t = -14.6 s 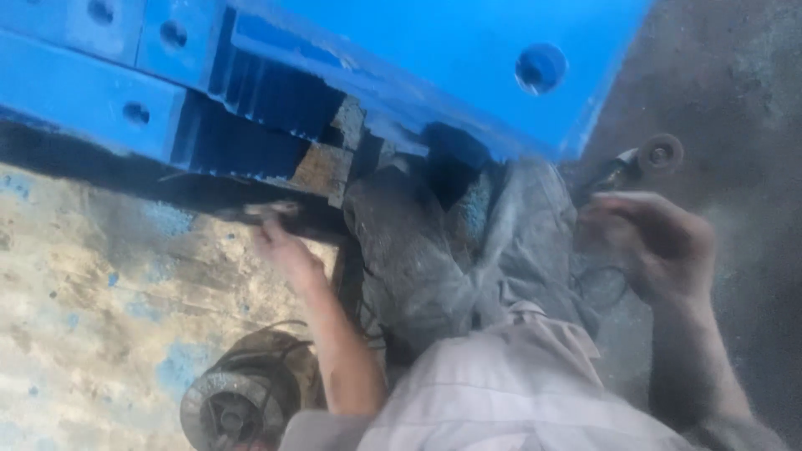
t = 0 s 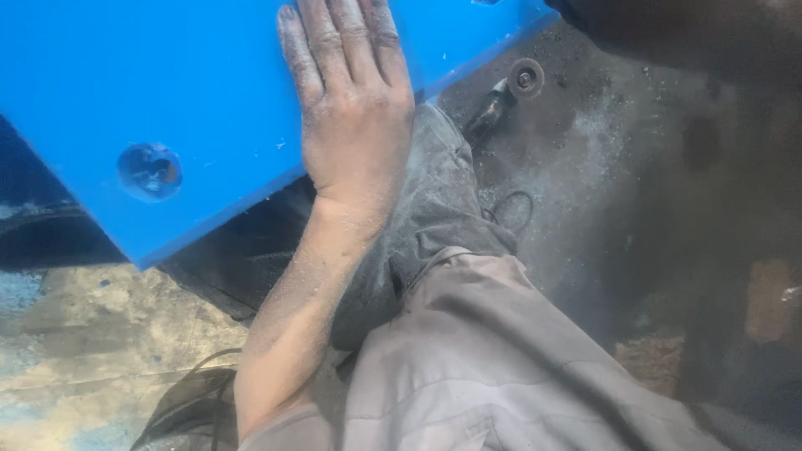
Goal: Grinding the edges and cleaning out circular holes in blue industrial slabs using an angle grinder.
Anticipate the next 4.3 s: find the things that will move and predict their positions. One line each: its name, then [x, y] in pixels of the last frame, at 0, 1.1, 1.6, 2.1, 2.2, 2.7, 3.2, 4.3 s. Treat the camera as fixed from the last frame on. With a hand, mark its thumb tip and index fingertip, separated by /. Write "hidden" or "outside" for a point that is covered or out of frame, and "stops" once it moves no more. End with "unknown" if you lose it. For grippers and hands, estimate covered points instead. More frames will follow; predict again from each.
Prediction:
large blue slab with corner holes: [213, 75] [219, 82] [258, 38] [258, 38] [258, 38] [269, 113] [344, 99] [300, 120]
small dark deburring tool: hidden hidden hidden [590, 105] [564, 145] [477, 223] hidden hidden
left hand: [370, 65]/outside [387, 71]/[376, 4] [432, 218]/[447, 174] [251, 282]/[216, 271] [151, 320]/[89, 303] [141, 302]/[95, 257] [193, 318]/[137, 256] [126, 363]/[103, 291]

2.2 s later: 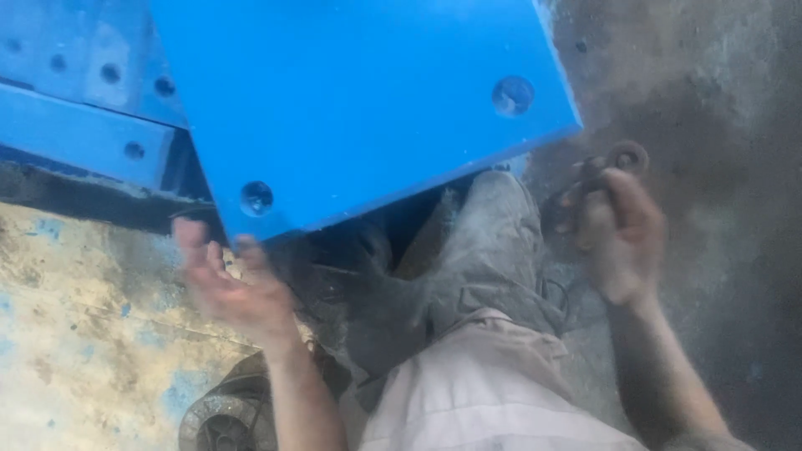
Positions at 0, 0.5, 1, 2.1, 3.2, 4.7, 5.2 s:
large blue slab with corner holes: [357, 88] [359, 130] [421, 131] [380, 140] [375, 72] [377, 155] [377, 155]
angle grinder with green disc: [608, 169] [608, 169] [608, 169] hidden [582, 186] [438, 260] [413, 290]
small dark deburring tool: [594, 188] [509, 248] hidden hidden hidden hidden hidden
left hand: [245, 241]/[217, 221] [243, 234]/[228, 204] [268, 250]/[250, 208] [224, 277]/[226, 231] [370, 152]/[362, 145] [484, 315]/[467, 289] [454, 325]/[443, 298]
right hand: [591, 199]/[580, 179] [507, 246]/[494, 232] [355, 214]/[353, 210] [517, 170]/[475, 160] [558, 192]/[592, 205] [435, 308]/[463, 260] [421, 328]/[430, 274]

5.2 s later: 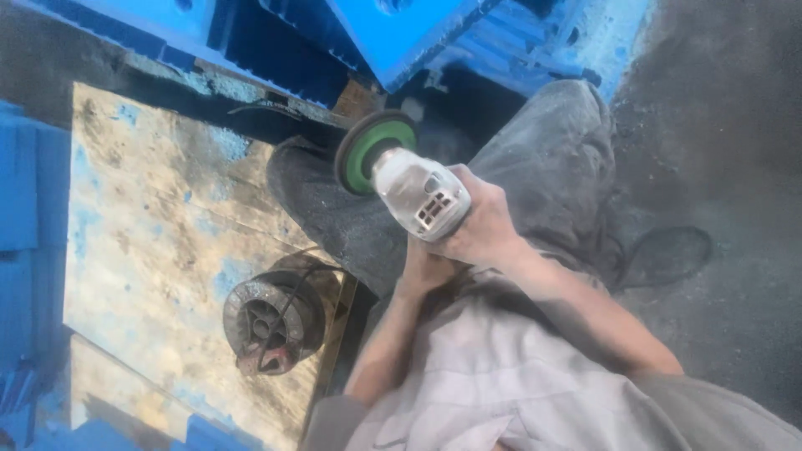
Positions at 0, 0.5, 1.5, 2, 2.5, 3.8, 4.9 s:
angle grinder with green disc: [414, 190] [410, 192] [426, 171] [458, 159] [510, 126] [417, 191] [506, 132]
left hand: [470, 243]/[459, 211] [441, 240]/[435, 210] [443, 219]/[444, 188] [446, 192]/[462, 172] [493, 220]/[462, 158] [415, 234]/[426, 204] [489, 230]/[469, 171]
right hand: [415, 230]/[432, 174] [402, 229]/[418, 169] [414, 216]/[422, 161] [441, 204]/[448, 153] [455, 190]/[471, 150] [407, 233]/[410, 182] [459, 194]/[482, 144]

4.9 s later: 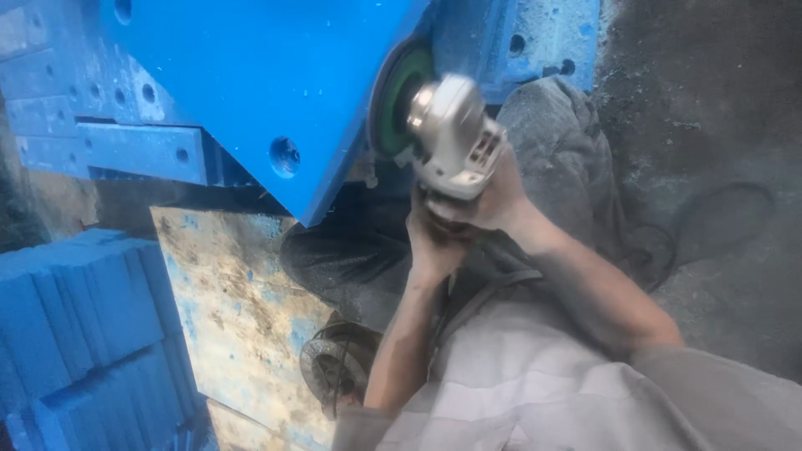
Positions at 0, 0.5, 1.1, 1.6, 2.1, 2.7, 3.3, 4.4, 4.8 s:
large blue slab with corner holes: [269, 69] [269, 69] [282, 75] [299, 74] [295, 68] [285, 32] outside outside outside
angle grinder with green disc: [451, 132] [459, 158] [424, 224] [440, 177] [418, 214] [485, 98] outside outside [542, 30]
left hand: [475, 226]/[433, 178] [368, 249]/[364, 192] [276, 215]/[287, 184] [274, 224]/[283, 196] [270, 227]/[279, 199] [263, 230]/[271, 203] [263, 227]/[270, 202] stops
right hand: [424, 209]/[428, 155] [441, 226]/[448, 163] [422, 265]/[418, 214] [432, 227]/[424, 182] [424, 246]/[417, 188] [450, 166]/[475, 104] [526, 76]/[533, 21] [533, 47]/outside [495, 110]/[528, 37]

